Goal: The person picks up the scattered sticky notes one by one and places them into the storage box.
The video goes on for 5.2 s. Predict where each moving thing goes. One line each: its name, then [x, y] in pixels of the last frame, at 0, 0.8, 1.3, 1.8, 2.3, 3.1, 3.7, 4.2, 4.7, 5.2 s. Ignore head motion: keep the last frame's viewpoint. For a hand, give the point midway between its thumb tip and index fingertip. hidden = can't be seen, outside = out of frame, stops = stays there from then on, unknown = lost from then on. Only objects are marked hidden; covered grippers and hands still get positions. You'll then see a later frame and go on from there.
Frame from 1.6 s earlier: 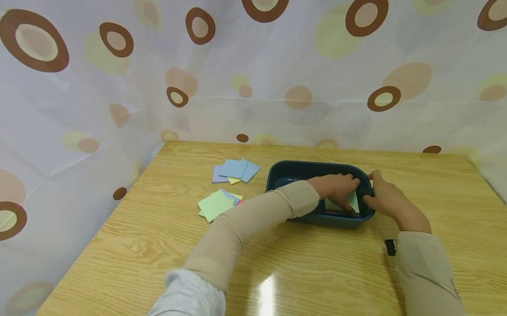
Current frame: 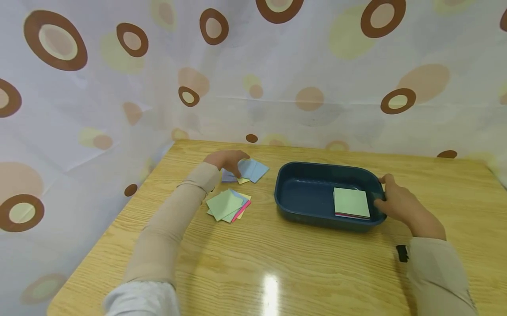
light blue sticky note pad: [243, 166] [245, 167] [283, 157] [346, 193] [354, 200] stops
left hand: [253, 167] [251, 169] [287, 159] [348, 192] [355, 200] [355, 202] [355, 202] [349, 187] [263, 182] [235, 202]

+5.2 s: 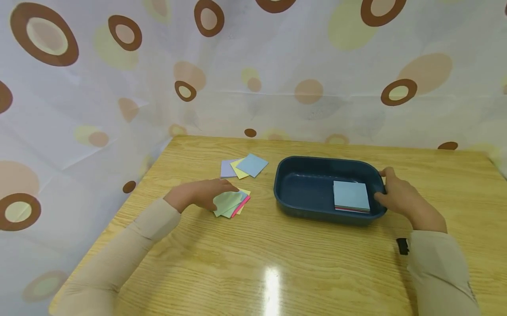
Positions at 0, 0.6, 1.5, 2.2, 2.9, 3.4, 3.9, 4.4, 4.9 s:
light green sticky note pad: [226, 201] [226, 200] [239, 183] [340, 180] [351, 194] stops
left hand: [234, 198] [236, 202] [250, 184] [344, 183] [360, 195] [362, 197] [360, 200] [360, 195] [308, 171]

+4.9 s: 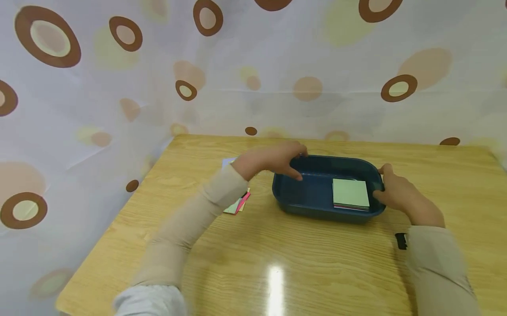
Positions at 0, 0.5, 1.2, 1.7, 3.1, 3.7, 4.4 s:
light green sticky note pad: [232, 208] [225, 200] [228, 200] [229, 199] [241, 169] [314, 178] [316, 192]
left hand: [308, 169] [239, 197] [241, 198] [240, 198] [254, 169] [325, 178] [327, 191]

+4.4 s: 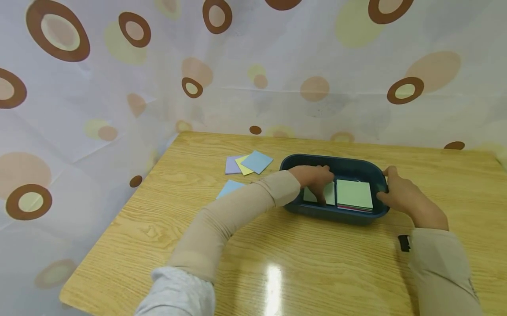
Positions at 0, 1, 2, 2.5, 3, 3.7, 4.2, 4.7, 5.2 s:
light blue sticky note pad: [230, 189] hidden [237, 194] [236, 195] [241, 177] [308, 173] [322, 189] [324, 192] [325, 193]
left hand: [332, 192] [318, 170] [244, 192] [245, 193] [252, 176] [315, 174] [327, 190] [330, 194] [331, 194]

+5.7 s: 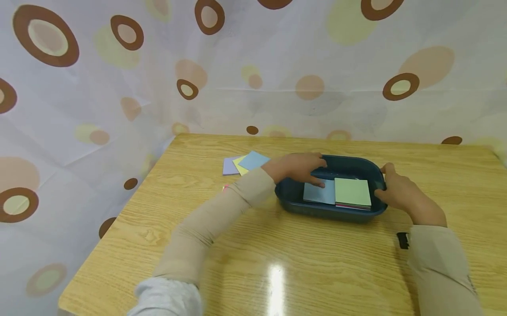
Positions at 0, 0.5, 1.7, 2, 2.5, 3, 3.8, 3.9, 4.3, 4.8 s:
light blue sticky note pad: [254, 162] [254, 162] [259, 162] [257, 161] [263, 152] [308, 156] [320, 189] stops
left hand: [328, 176] [267, 152] [266, 160] [264, 157] [269, 155] [313, 156] [327, 187] stops

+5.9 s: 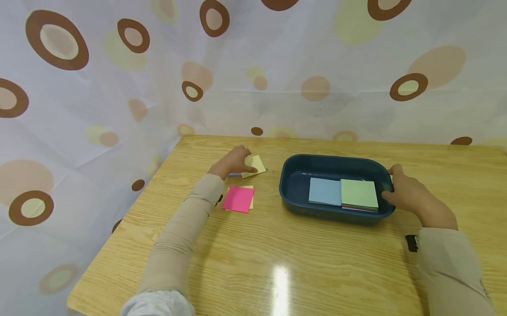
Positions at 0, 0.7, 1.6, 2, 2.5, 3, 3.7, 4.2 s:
pale yellow sticky note pad: [253, 166] [253, 166] [254, 160] [282, 149] [329, 178] [330, 191] stops
left hand: [260, 163] [258, 167] [260, 158] [286, 150] [330, 175] [331, 190] stops

